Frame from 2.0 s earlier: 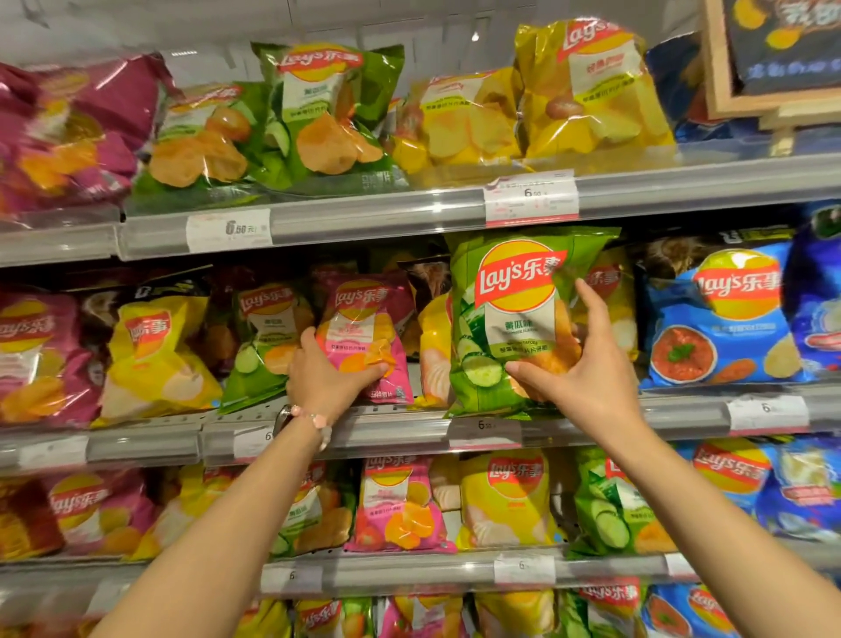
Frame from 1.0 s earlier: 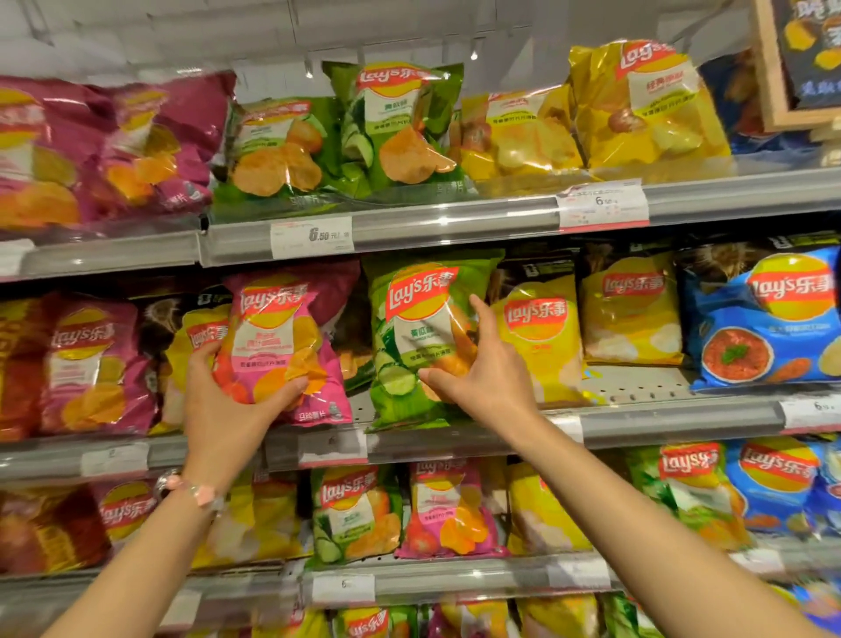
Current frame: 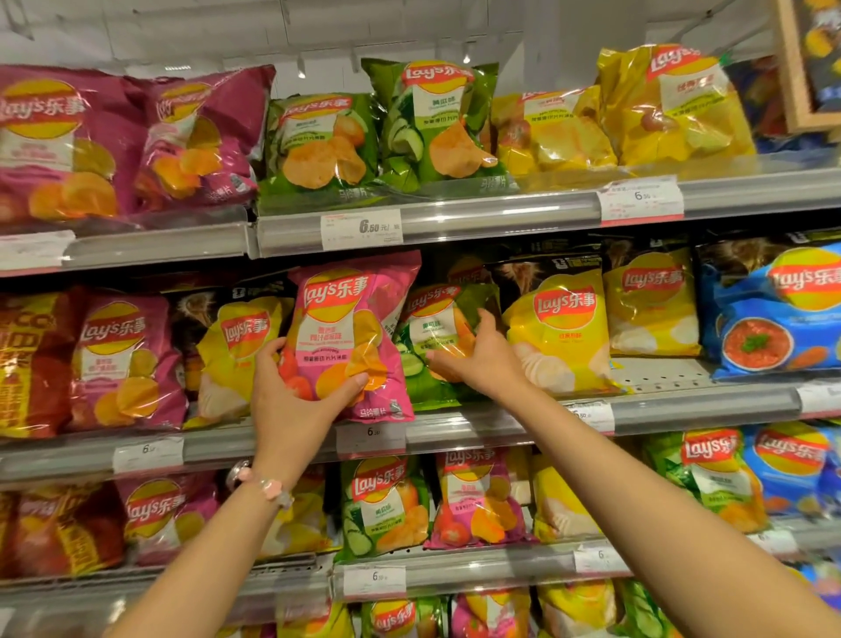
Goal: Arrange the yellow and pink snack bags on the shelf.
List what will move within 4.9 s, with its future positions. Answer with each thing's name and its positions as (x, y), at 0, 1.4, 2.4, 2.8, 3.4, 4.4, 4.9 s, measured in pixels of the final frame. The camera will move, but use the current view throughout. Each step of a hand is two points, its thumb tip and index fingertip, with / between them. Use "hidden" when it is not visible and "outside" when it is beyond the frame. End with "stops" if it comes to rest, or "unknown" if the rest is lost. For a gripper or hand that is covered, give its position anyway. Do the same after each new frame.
pink tomato Lay's chip bag: (344, 337) (362, 333) (258, 332) (271, 337) (294, 343) stops
yellow classic Lay's chip bag: (236, 353) (244, 339) (141, 354) (170, 355) (251, 375) (547, 343) (716, 299)
left hand: (364, 377)/(292, 331) (278, 367)/(190, 335) (160, 387)/(69, 351) (185, 394)/(111, 348) (285, 421)/(219, 382) (559, 421)/(480, 334) (608, 447)/(595, 340)
right hand: (426, 350)/(480, 306) (361, 350)/(405, 285) (244, 349)/(293, 316) (262, 339)/(293, 336) (256, 387)/(326, 342) (548, 350)/(559, 333) (721, 294)/(738, 285)

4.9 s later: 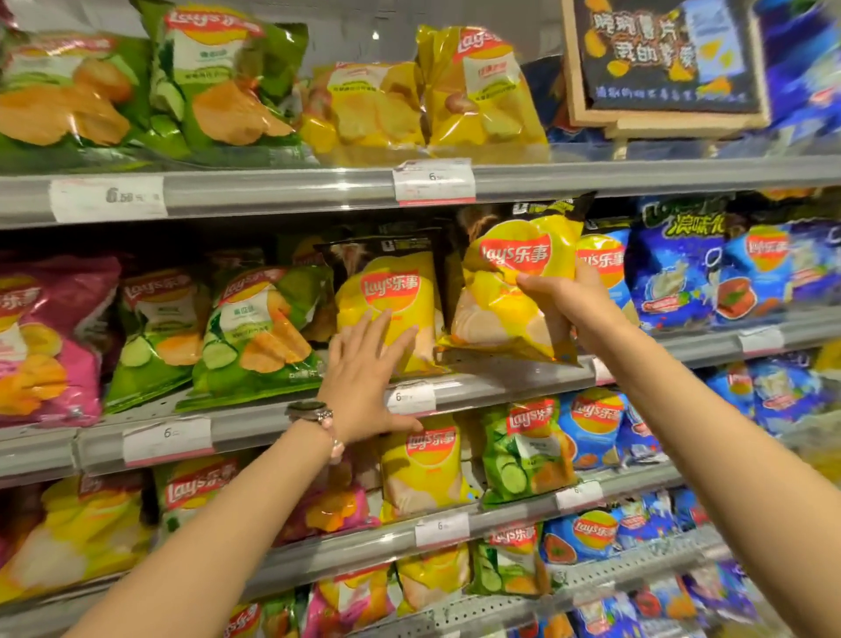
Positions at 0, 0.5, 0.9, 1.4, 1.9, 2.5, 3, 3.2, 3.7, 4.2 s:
yellow classic Lay's chip bag: (515, 280) (481, 290) (482, 291) (492, 290) stops
green cucumber Lay's chip bag: (528, 447) (528, 447) (528, 447) (528, 447) (528, 447) (518, 448) (509, 444) (502, 460) (402, 530) (375, 542)
left hand: (423, 426)/(413, 323) (426, 420)/(414, 329) (428, 418)/(414, 330) (392, 509)/(378, 457) (352, 603)/(346, 491) (360, 585)/(350, 475) (389, 555)/(353, 481) (453, 522)/(418, 486) (414, 539)/(390, 508) (308, 497)/(319, 512)
right hand: (516, 276)/(531, 267) (493, 290)/(504, 275) (497, 298)/(531, 273) (478, 414)/(492, 383) (470, 455)/(499, 420) (505, 465)/(547, 425) (494, 467)/(530, 439) (484, 493)/(523, 465) (426, 568)/(436, 516) (379, 580)/(388, 536)

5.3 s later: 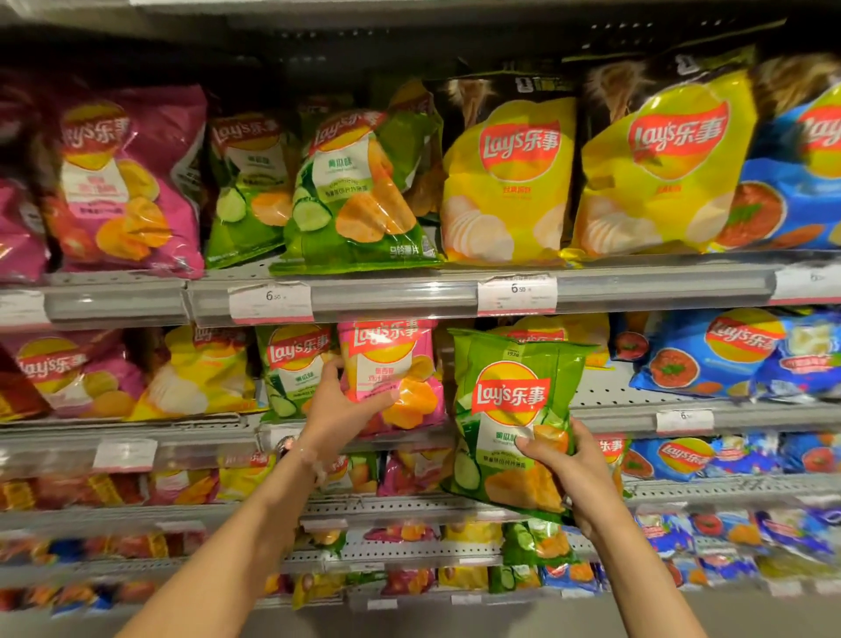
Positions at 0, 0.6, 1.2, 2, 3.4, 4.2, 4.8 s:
green cucumber Lay's chip bag: (515, 421) (422, 374) (405, 365) (414, 358) stops
pink tomato Lay's chip bag: (390, 374) (288, 415) (275, 411) (286, 421) (193, 374) (213, 366) (213, 366)
yellow classic Lay's chip bag: (200, 375) (200, 375) (200, 375) (209, 367) (56, 451) (157, 431) (356, 411)
left hand: (398, 394)/(355, 360) (283, 475)/(265, 423) (261, 461)/(243, 411) (210, 394)/(149, 357) (2, 526)/outside (96, 505)/(75, 455) (305, 498)/(289, 422)
right hand: (512, 439)/(535, 405) (419, 371)/(455, 344) (405, 369)/(441, 348) (273, 472)/(294, 426) (189, 397)/(213, 369) (143, 418)/(170, 401) (260, 464)/(337, 414)

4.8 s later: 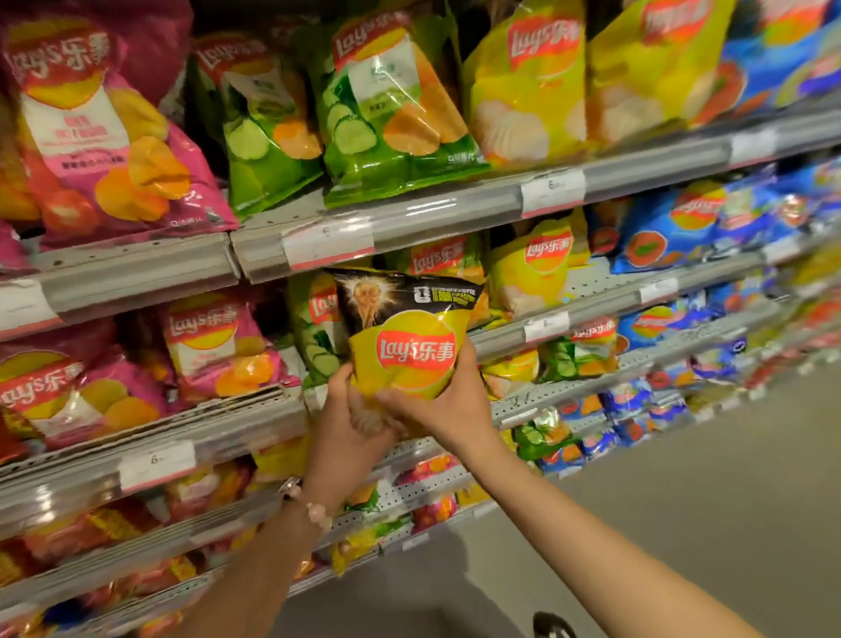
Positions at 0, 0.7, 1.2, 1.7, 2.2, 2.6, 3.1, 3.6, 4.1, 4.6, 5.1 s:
yellow classic Lay's chip bag: (407, 345) (634, 284) (618, 241) (595, 251) (606, 248) (600, 263) stops
green cucumber Lay's chip bag: (581, 350) (581, 350) (581, 350) (581, 350) (581, 350) (581, 350) (583, 343) (585, 353) (555, 377) (551, 379) (533, 364)
left hand: (406, 424)/(365, 362) (526, 385)/(499, 303) (470, 320)/(479, 291) (473, 377)/(476, 301) (472, 363)/(478, 300) (518, 453)/(521, 401) (510, 439)/(506, 396) (508, 410)/(491, 393) (483, 398)/(403, 386) (466, 400)/(442, 393) (459, 416)/(427, 394)
right hand: (375, 395)/(432, 331) (626, 296)/(658, 270) (616, 244)/(638, 217) (598, 250)/(613, 234) (609, 254)/(628, 238) (615, 350)/(632, 324) (584, 349)/(592, 342) (586, 369)/(594, 371) (561, 391)/(568, 391) (552, 392)/(558, 389) (538, 398)/(542, 391)

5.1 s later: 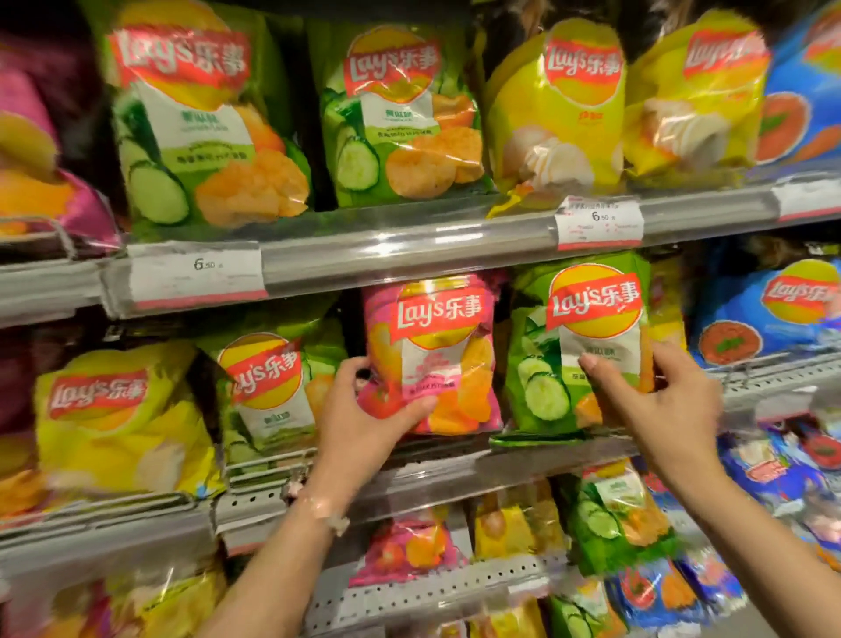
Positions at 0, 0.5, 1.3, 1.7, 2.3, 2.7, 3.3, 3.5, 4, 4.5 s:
green cucumber Lay's chip bag: (582, 345) (541, 322) (456, 310) (464, 316) stops
pink tomato Lay's chip bag: (431, 355) (373, 435) (372, 447) (364, 450) (363, 432) (314, 452) (237, 473) (191, 439) (57, 399) (117, 411)
yellow classic Lay's chip bag: (125, 421) (125, 421) (125, 421) (125, 421) (127, 419) (91, 409) outside outside outside outside
left hand: (435, 402)/(383, 362) (384, 496)/(333, 430) (370, 512)/(325, 449) (371, 532)/(323, 462) (189, 435)/(20, 409) (143, 426)/outside (7, 498)/outside outside outside outside
right hand: (592, 357)/(602, 362) (551, 354)/(567, 351) (440, 350)/(459, 334) (362, 487)/(383, 410) (365, 469)/(385, 410) (314, 505)/(345, 414) (225, 525)/(260, 452) (180, 491)/(208, 437) (92, 463)/(111, 400) (95, 443)/(183, 380)

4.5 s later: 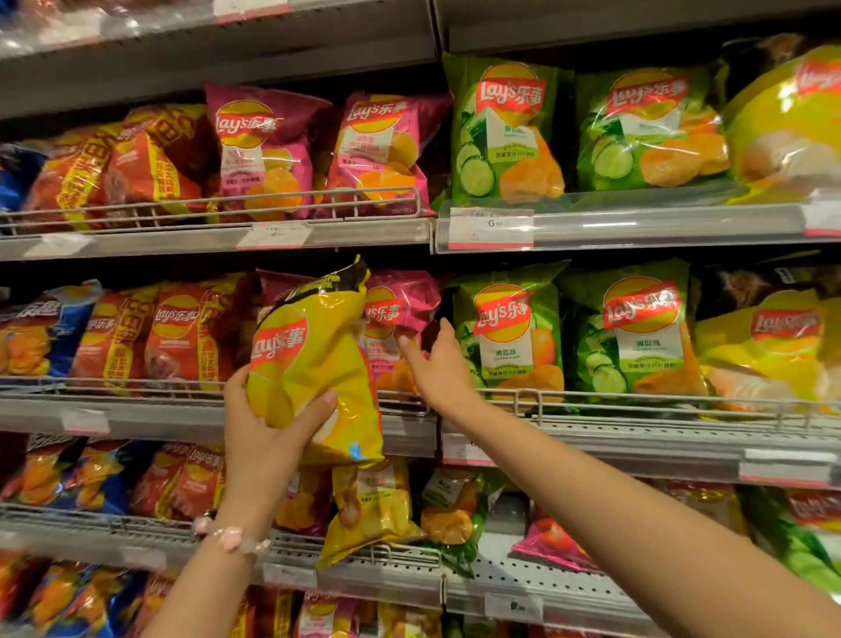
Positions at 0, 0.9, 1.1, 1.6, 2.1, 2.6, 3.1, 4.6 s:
pink tomato Lay's chip bag: (396, 329) (455, 355) stops
yellow classic Lay's chip bag: (315, 368) (716, 356) outside outside outside outside outside outside
small green cucumber Lay's chip bag: (802, 533) (802, 533) (802, 533) (802, 533) (802, 533) (802, 533) (802, 533) (827, 560)
left hand: (337, 398)/(272, 354) (696, 470)/(632, 347) (721, 498)/(699, 361) (719, 471)/(686, 358) (721, 468)/(686, 361) (711, 472)/(685, 360) (713, 470)/(684, 356) (676, 635)/(695, 528)
right hand: (396, 337)/(438, 317) (707, 349)/(749, 310) (819, 342)/outside outside outside outside outside (818, 575)/outside

